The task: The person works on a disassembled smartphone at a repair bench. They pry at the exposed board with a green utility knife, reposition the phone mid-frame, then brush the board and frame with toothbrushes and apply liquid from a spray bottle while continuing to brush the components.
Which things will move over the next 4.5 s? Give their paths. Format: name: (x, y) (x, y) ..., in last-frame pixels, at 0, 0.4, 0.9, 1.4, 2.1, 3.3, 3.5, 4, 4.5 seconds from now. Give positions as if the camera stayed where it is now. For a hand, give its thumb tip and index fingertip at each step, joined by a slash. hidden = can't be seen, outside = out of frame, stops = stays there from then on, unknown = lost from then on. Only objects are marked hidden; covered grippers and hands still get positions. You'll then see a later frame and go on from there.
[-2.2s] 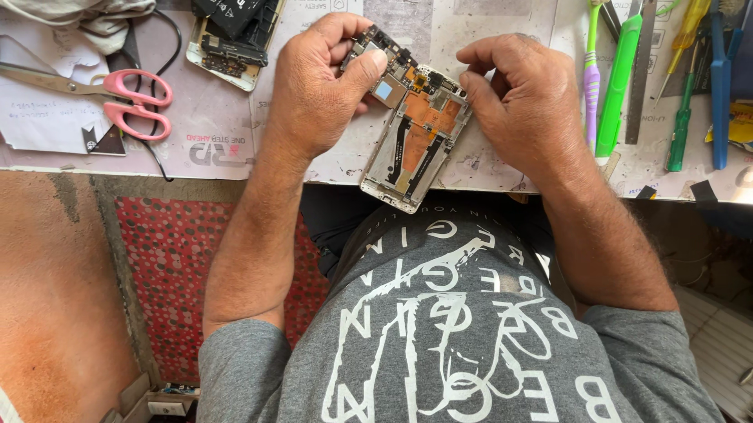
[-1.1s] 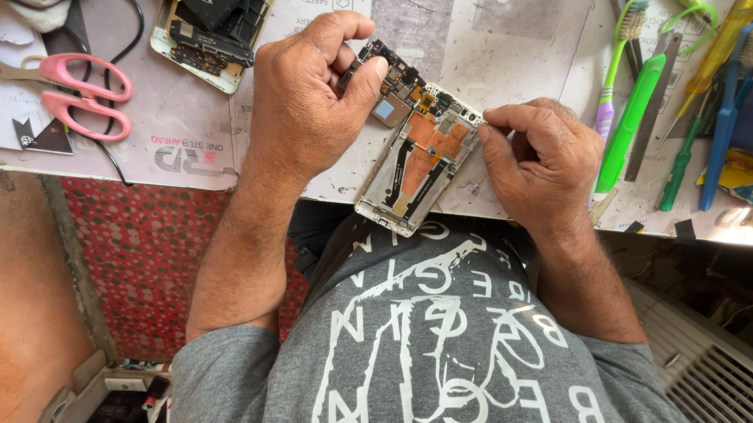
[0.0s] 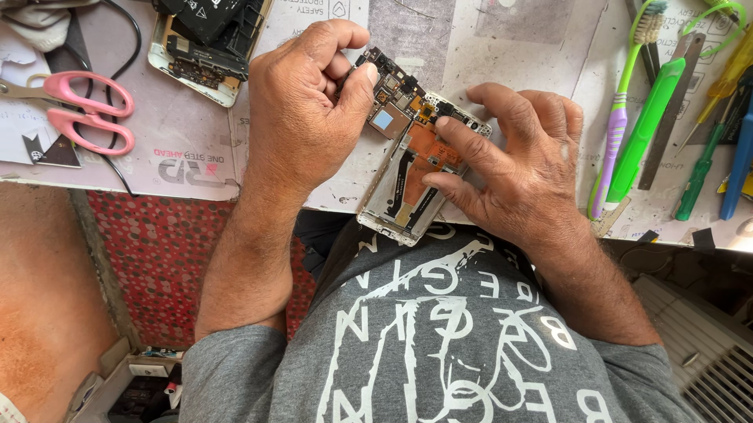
phone circuit board: (387, 92) (387, 92) (388, 97) (387, 96) (391, 91) (373, 83) (380, 82) (395, 81) (396, 88)
green and purple toothbrush: (619, 112) (619, 112) (619, 112) (619, 112) (619, 112) (619, 112) (619, 112) (626, 86) (602, 127)
left hand: (371, 63)/(369, 39) (359, 58)/(369, 38) (350, 58)/(370, 38) (347, 55)/(370, 36) (363, 52)/(374, 39) (340, 31)/(337, 50) (359, 31)/(356, 49) (380, 36)/(371, 58) (389, 56)/(387, 42)
right hand: (423, 187)/(441, 128) (425, 178)/(450, 123) (430, 178)/(456, 124) (433, 177)/(456, 123) (429, 147)/(448, 117) outside (667, 212)/(698, 204) (611, 115)/(645, 99) (585, 128)/(623, 117)

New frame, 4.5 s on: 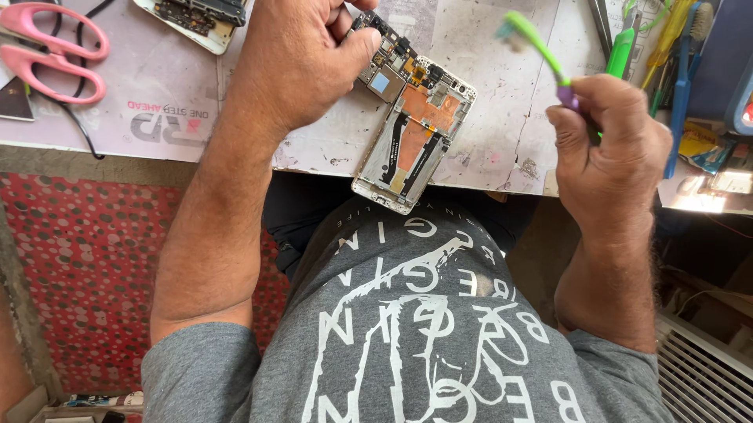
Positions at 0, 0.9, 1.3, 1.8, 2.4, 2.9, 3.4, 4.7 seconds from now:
green and purple toothbrush: (567, 96) (522, 105) (525, 108) (515, 102) (533, 117) (522, 123) (524, 121) (515, 112)
left hand: (374, 35)/(371, 21) (400, 86)/(376, 0) (401, 135)/(374, 57) (398, 125)/(390, 57) (398, 141)/(397, 117) (403, 136)/(404, 123) (406, 140)/(399, 126) (406, 135)/(399, 128)
right hand: (551, 102)/(582, 91) (514, 112)/(530, 93) (518, 115)/(532, 90) (503, 112)/(518, 85) (526, 135)/(536, 107) (527, 136)/(522, 116) (536, 134)/(523, 114) (527, 120)/(520, 108)

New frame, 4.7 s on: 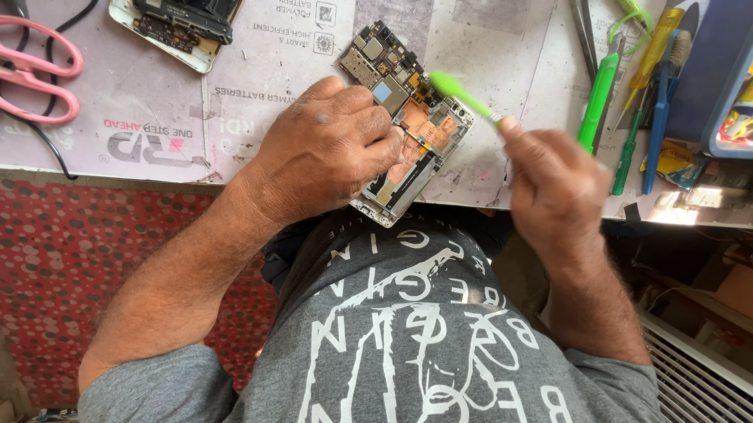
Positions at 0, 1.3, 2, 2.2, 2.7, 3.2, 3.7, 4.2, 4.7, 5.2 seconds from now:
green and purple toothbrush: (504, 127) (486, 142) (476, 152) (508, 159) (492, 162) (508, 149) (506, 166) (514, 177) (527, 183) (552, 154)
right hand: (514, 134)/(507, 122) (496, 155)/(484, 134) (489, 162)/(476, 148) (513, 170)/(506, 156) (505, 171)/(491, 159) (511, 158)/(504, 145) (513, 172)/(505, 163) (534, 184)/(525, 180) (541, 189)/(530, 178) (561, 158)/(551, 147)

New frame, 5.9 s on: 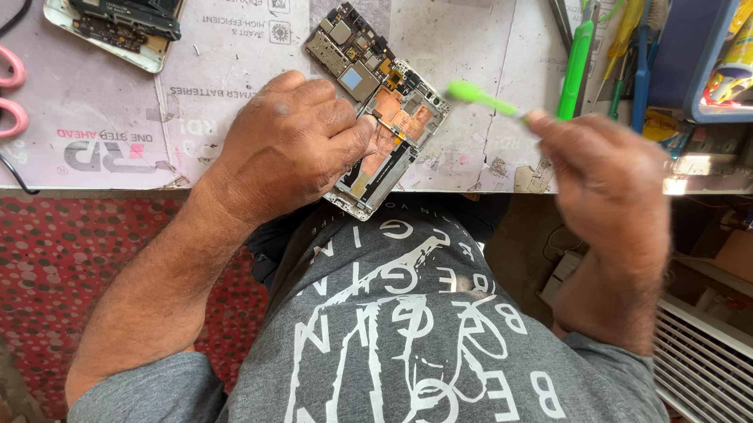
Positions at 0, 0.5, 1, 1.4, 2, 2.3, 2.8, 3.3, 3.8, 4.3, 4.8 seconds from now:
green and purple toothbrush: (528, 119) (534, 133) (520, 136) (515, 133) (537, 126) (517, 132) (528, 125) (503, 111) (509, 85) (511, 95) (518, 105)
left hand: (370, 142)/(366, 128) (369, 145)/(365, 131) (367, 143)/(366, 127) (369, 142)/(365, 130) (372, 141)/(361, 131) (372, 141)/(361, 132) (367, 141)/(361, 131) (363, 135)/(366, 129) (369, 140)/(361, 136) (364, 109)/(324, 14) (360, 117)/(322, 16)
right hand: (542, 133)/(536, 119) (542, 144)/(536, 136) (537, 143)/(531, 141) (534, 140)/(524, 134) (542, 131)/(537, 130) (534, 130)/(525, 128) (541, 133)/(532, 131) (511, 124)/(501, 108) (512, 104)/(513, 88) (508, 107)/(526, 80) (510, 121)/(535, 90)

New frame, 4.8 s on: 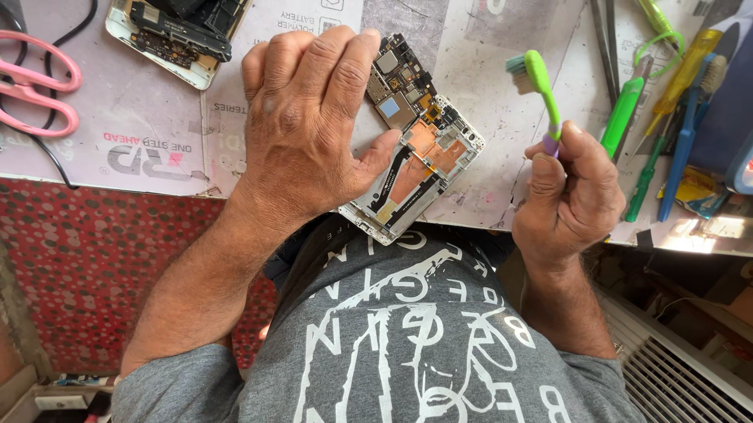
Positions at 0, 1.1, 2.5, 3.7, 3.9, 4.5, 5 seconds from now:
green and purple toothbrush: (552, 142) (513, 140) (506, 136) (503, 93) (489, 121) (497, 95) (516, 97)
left hand: (391, 136)/(368, 40) (407, 127)/(370, 20) (426, 141)/(383, 24) (427, 139)/(381, 19) (426, 139)/(376, 23) (425, 137)/(376, 11) (423, 137)/(377, 12)
right hand: (542, 157)/(572, 129) (513, 151)/(514, 135) (519, 145)/(511, 131) (507, 107)/(505, 90) (499, 132)/(490, 112) (505, 101)/(500, 91) (518, 109)/(519, 96)

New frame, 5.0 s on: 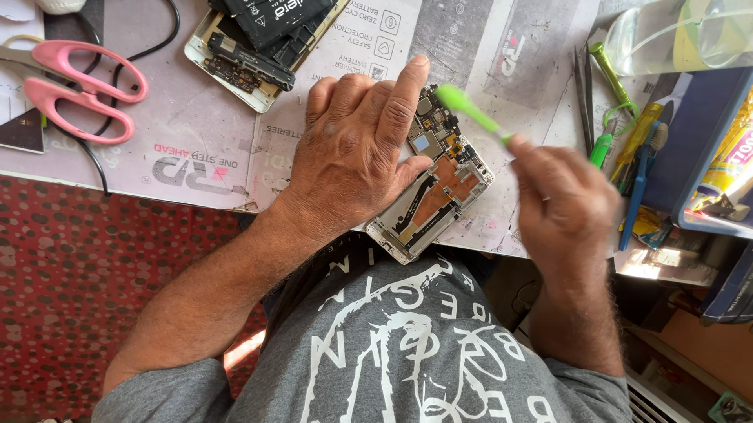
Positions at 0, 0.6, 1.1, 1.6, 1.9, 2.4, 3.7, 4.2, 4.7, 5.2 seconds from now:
green and purple toothbrush: (511, 141) (523, 161) (549, 173) (551, 168) (549, 159) (543, 150) stops
green utility knife: (600, 153) (600, 153) (600, 153) (600, 153) (600, 153) (600, 153) (600, 153) (600, 153) (599, 165) (542, 236)
left hand: (430, 169)/(417, 64) (433, 169)/(414, 70) (406, 163)/(403, 74) (384, 147)/(385, 70) (369, 146)/(389, 75) (382, 131)/(403, 65) (389, 135)/(403, 75) (389, 156)/(377, 97) (405, 151)/(392, 87) (425, 156)/(412, 97)
right hand: (511, 152)/(512, 140) (524, 168)/(527, 155) (544, 176)/(557, 162) (552, 173)/(557, 166) (549, 175)/(557, 163) (504, 152)/(509, 142) (485, 143)/(498, 138) (643, 194)/(646, 188) (577, 178)/(601, 143) (508, 201)/(520, 173)

